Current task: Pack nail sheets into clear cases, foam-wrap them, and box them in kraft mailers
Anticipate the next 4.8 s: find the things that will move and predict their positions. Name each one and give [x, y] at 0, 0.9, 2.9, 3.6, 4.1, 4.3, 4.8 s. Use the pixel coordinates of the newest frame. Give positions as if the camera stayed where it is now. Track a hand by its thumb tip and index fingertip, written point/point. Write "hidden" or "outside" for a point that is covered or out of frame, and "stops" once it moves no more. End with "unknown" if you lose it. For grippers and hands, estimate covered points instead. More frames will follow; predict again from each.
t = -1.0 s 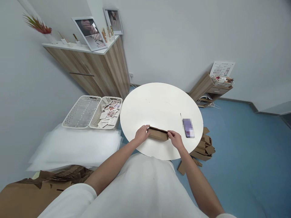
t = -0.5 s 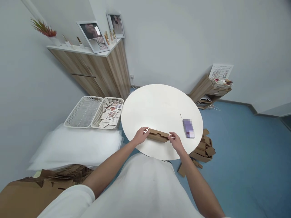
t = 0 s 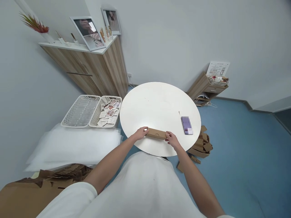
folded kraft mailer box: [156, 134] [161, 140] [202, 169] stops
right hand: [166, 134]/[165, 133] [168, 145]/[170, 141] [212, 155]/[214, 151] [168, 147]/[165, 142] [154, 148]/[150, 145] [150, 144]/[147, 141] [124, 148]/[122, 144]

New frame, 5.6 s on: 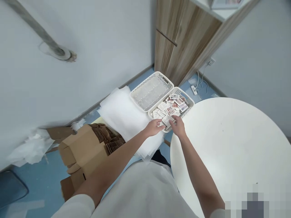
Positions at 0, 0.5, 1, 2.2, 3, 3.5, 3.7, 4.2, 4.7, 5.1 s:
press-on nail sheet: hidden [169, 111] [166, 115] outside outside outside outside [228, 214] [204, 184] [186, 156]
left hand: [165, 126]/[163, 120] [171, 117]/[169, 111] [164, 117]/[161, 111] outside/[203, 213] [228, 217]/[223, 205] outside/[222, 212] outside/[226, 216] [221, 209]/[214, 204] [198, 182]/[196, 173] [182, 157]/[182, 147]
right hand: [170, 121]/[172, 116] [171, 114]/[173, 111] [168, 122]/[170, 117] outside outside/[230, 215] outside/[235, 214] outside/[235, 215] outside/[229, 206] [205, 195]/[209, 181] [185, 165]/[191, 154]

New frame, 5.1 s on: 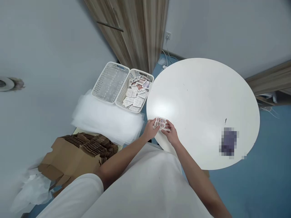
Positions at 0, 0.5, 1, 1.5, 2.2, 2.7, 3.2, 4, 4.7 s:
press-on nail sheet: [161, 123] [156, 116] [156, 111] stops
left hand: [159, 126]/[157, 118] [154, 121]/[152, 114] [153, 119]/[152, 109] [153, 120]/[152, 110] [155, 130]/[154, 124] [154, 151]/[152, 144] [138, 165]/[136, 154] [106, 169]/[109, 151] [108, 106]/[109, 100]
right hand: [162, 130]/[167, 120] [155, 123]/[162, 115] [154, 120]/[161, 112] [154, 121]/[161, 112] [168, 137]/[168, 132] [171, 153]/[169, 148] [152, 158]/[151, 152] [124, 154]/[128, 145] [126, 94]/[126, 90]

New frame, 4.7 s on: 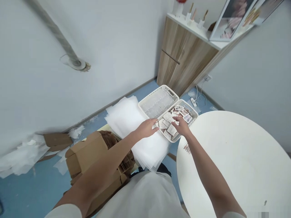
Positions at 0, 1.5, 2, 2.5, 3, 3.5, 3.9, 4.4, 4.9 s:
clear hinged plastic case: hidden [168, 99] [154, 129] [164, 200] outside outside outside outside outside
left hand: [159, 129]/[159, 121] [165, 104]/[164, 96] [152, 132]/[148, 122] [165, 202]/[162, 179] outside outside outside outside outside
right hand: [173, 122]/[172, 118] [172, 101]/[169, 99] [162, 133]/[162, 125] [170, 204]/[173, 185] outside outside outside outside outside

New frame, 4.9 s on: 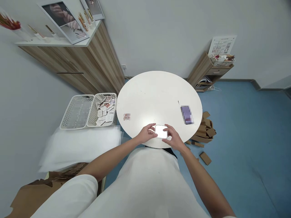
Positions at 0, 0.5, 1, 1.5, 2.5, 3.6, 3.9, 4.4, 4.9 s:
clear hinged plastic case: [161, 131] [160, 127] [160, 126] [159, 129] [160, 133] [159, 126] [161, 122] [161, 120] [161, 118]
left hand: [157, 136]/[156, 124] [159, 136]/[158, 121] [159, 134]/[158, 120] [159, 138]/[158, 122] [156, 135]/[156, 128] [156, 132]/[156, 130] [156, 128]/[156, 125] [157, 128]/[155, 125] [152, 132]/[151, 129]
right hand: [164, 140]/[163, 131] [164, 137]/[163, 127] [163, 134]/[163, 126] [163, 138]/[164, 128] [165, 136]/[165, 128] [165, 132]/[164, 126] [164, 128]/[165, 124] [165, 129]/[164, 124] [167, 126]/[167, 121]

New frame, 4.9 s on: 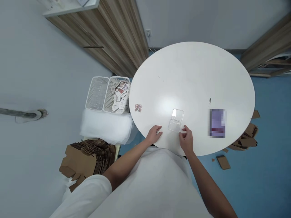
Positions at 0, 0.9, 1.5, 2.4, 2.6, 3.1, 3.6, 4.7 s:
press-on nail sheet: [138, 108] [138, 108] [138, 110] [170, 132] [172, 131] [174, 126] [175, 125] [166, 134]
clear hinged plastic case: [176, 121] [176, 121] [176, 121] [176, 121] [176, 121] [176, 121] [176, 121] [168, 128]
left hand: [161, 132]/[161, 127] [137, 112]/[137, 104] [136, 115]/[136, 107] [165, 137]/[167, 127] [167, 136]/[169, 126] [169, 131]/[172, 121] [169, 130]/[172, 121] [161, 130]/[161, 127]
right hand: [181, 132]/[184, 125] [143, 113]/[144, 105] [141, 116]/[143, 107] [173, 138]/[175, 128] [175, 137]/[177, 126] [177, 132]/[178, 122] [178, 131]/[178, 121] [171, 138]/[174, 129]

